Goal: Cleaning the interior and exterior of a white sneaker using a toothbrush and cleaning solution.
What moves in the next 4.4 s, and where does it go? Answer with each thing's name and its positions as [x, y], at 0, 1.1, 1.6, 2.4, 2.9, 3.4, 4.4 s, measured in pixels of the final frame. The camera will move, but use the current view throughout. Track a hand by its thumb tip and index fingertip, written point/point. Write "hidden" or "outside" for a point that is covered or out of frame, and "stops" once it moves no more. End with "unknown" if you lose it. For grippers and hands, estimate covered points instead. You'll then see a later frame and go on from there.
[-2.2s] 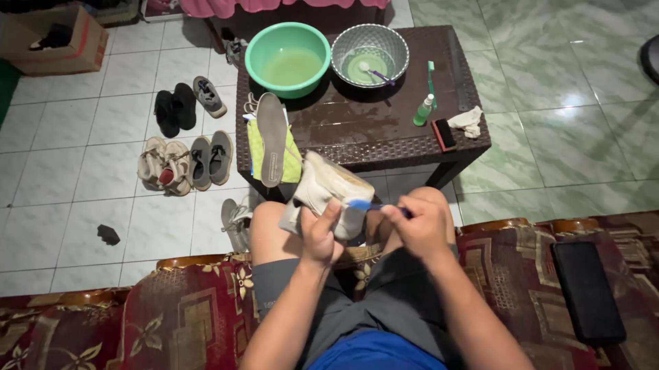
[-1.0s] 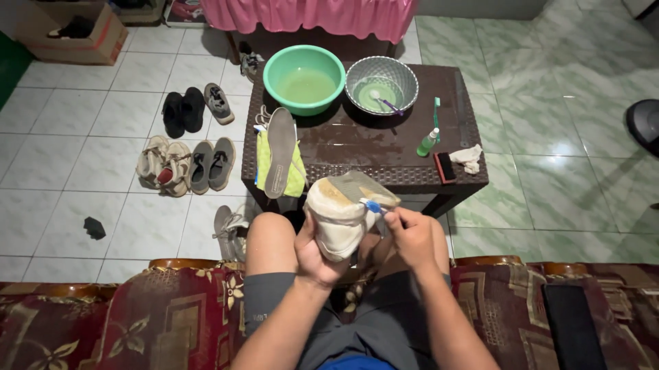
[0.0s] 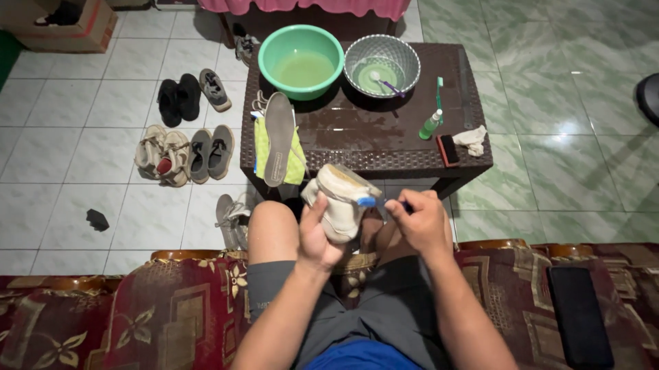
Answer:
white sneaker: [340, 199] [308, 190] [298, 189] [308, 186] [309, 196] [313, 195] [298, 185]
blue toothbrush: [387, 205] [389, 208] [397, 215] [395, 216] [385, 218] [383, 212] [388, 216]
left hand: [325, 191]/[332, 172] [389, 227]/[371, 212] [380, 229]/[371, 223] [368, 212]/[341, 196] [334, 204]/[314, 177] [356, 217]/[345, 195] [366, 208]/[341, 200]
right hand: [385, 202]/[403, 214] [391, 202]/[410, 221] [400, 213]/[418, 232] [397, 218]/[415, 235] [389, 217]/[406, 231] [386, 209]/[410, 228] [388, 214]/[414, 233]

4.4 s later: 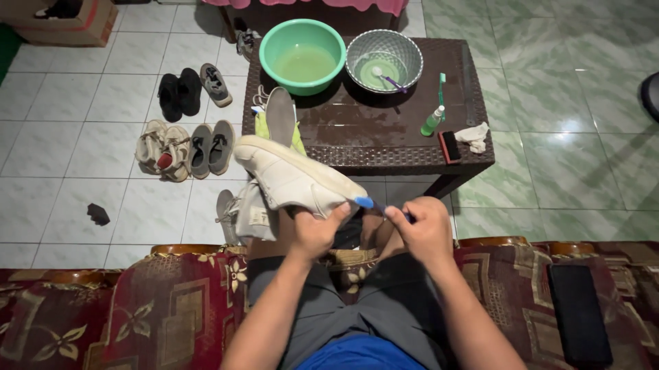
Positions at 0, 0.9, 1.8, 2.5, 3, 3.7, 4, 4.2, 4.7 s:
white sneaker: [295, 180] [335, 188] [336, 188] [330, 182] [324, 179] [315, 178] [311, 173] [308, 172] [298, 172]
blue toothbrush: [385, 211] [378, 194] [381, 194] [393, 196] [385, 200] [395, 198] [393, 196] [387, 193] [385, 190]
left hand: [363, 202]/[339, 194] [309, 187]/[322, 168] [322, 185]/[328, 164] [338, 188]/[330, 165] [345, 192]/[336, 168] [356, 197]/[339, 179] [351, 189]/[334, 174] [375, 202]/[355, 187] [371, 202]/[354, 189]
right hand: [386, 208]/[412, 227] [377, 192]/[390, 213] [380, 191]/[394, 208] [392, 191]/[407, 213] [384, 195]/[404, 214] [394, 194]/[410, 219] stops

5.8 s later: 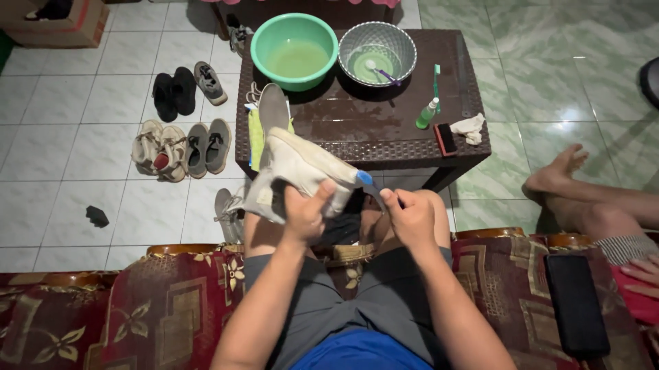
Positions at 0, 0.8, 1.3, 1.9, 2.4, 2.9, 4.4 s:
white sneaker: [306, 173] [317, 183] [318, 187] [309, 185] [316, 186] [321, 144] [323, 138]
blue toothbrush: [382, 191] [369, 194] [341, 196] [352, 196] [361, 185] [403, 187] [377, 82]
left hand: [331, 181]/[315, 161] [300, 179]/[303, 157] [289, 187]/[306, 166] [273, 182]/[286, 159] [282, 184]/[298, 164] [360, 191]/[349, 183] [335, 168]/[327, 158]
right hand: [383, 190]/[398, 216] [366, 192]/[381, 209] [342, 191]/[358, 206] [354, 191]/[364, 214] [365, 185]/[372, 207] [416, 184]/[391, 205] [377, 94]/[373, 83]

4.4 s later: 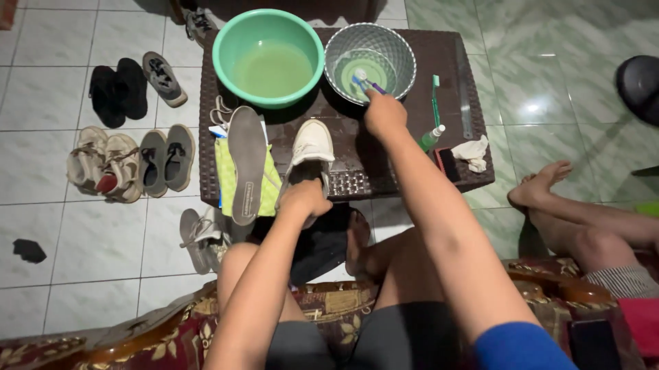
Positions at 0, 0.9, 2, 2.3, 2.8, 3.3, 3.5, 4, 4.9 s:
white sneaker: [309, 164] [304, 161] [314, 184] [322, 195] [310, 191] [304, 187] [318, 196] [299, 185] [302, 191]
blue toothbrush: [370, 91] [370, 65] [359, 229] [358, 221] [358, 236] [356, 241] [354, 218] [358, 235] [349, 232]
left hand: [326, 202]/[314, 186] [326, 195]/[313, 193] [340, 220]/[327, 202] [338, 225]/[325, 204] [328, 217]/[315, 200] [312, 211]/[308, 198] [333, 226]/[326, 211] [315, 213]/[307, 196] [312, 226]/[307, 213]
right hand: [370, 106]/[364, 92] [379, 82]/[372, 63] [375, 261]/[366, 239] [376, 252]/[368, 230] [374, 268]/[366, 245] [368, 274]/[361, 253] [361, 253]/[359, 232] [368, 268]/[365, 249] [359, 262]/[354, 245]

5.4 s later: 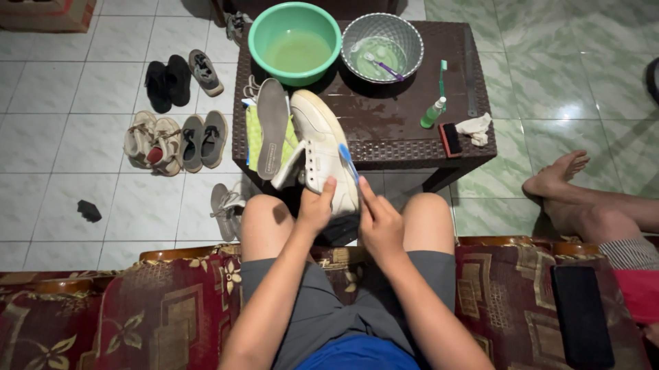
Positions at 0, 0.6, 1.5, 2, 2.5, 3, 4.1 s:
white sneaker: [322, 149] [324, 144] [324, 150] [316, 139] [330, 151] [321, 158] [335, 168]
blue toothbrush: [354, 173] [368, 177] [356, 178] [364, 194] [363, 171] [363, 193] [368, 188]
left hand: [333, 178]/[330, 167] [329, 172]/[328, 161] [331, 176]/[330, 166] [320, 163]/[319, 150] [329, 176]/[330, 165] [319, 174]/[320, 164] [339, 189]/[337, 179]
right hand: [364, 202]/[360, 182] [376, 205]/[374, 186] [366, 206]/[363, 190] [370, 217]/[368, 201] [375, 197]/[372, 180] [378, 221]/[372, 205] [379, 212]/[373, 194]

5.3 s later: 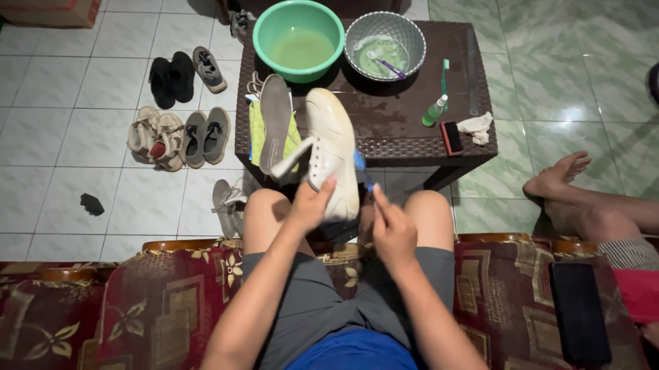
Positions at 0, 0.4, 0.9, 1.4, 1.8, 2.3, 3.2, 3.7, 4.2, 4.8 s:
white sneaker: [329, 154] [337, 145] [335, 130] [340, 124] [336, 126] [331, 127] [339, 121] [337, 123] [327, 135] [339, 143]
blue toothbrush: [369, 182] [398, 164] [404, 169] [377, 139] [364, 114] [374, 118] [382, 72] [386, 52] [357, 157] [364, 139]
left hand: [334, 177]/[335, 172] [345, 168]/[341, 164] [345, 148]/[343, 148] [361, 102]/[340, 117] [337, 115]/[330, 123] [330, 97]/[328, 118] [353, 100]/[338, 122] [347, 127]/[337, 128] [308, 123]/[313, 143] [330, 142]/[323, 137]
right hand: [378, 208]/[375, 189] [403, 187]/[406, 169] [407, 187]/[408, 174] [341, 155]/[369, 147] [344, 138]/[354, 137] [351, 134]/[360, 138] [382, 81]/[381, 80] [391, 74]/[391, 57] [362, 171]/[365, 147] [370, 165]/[366, 141]

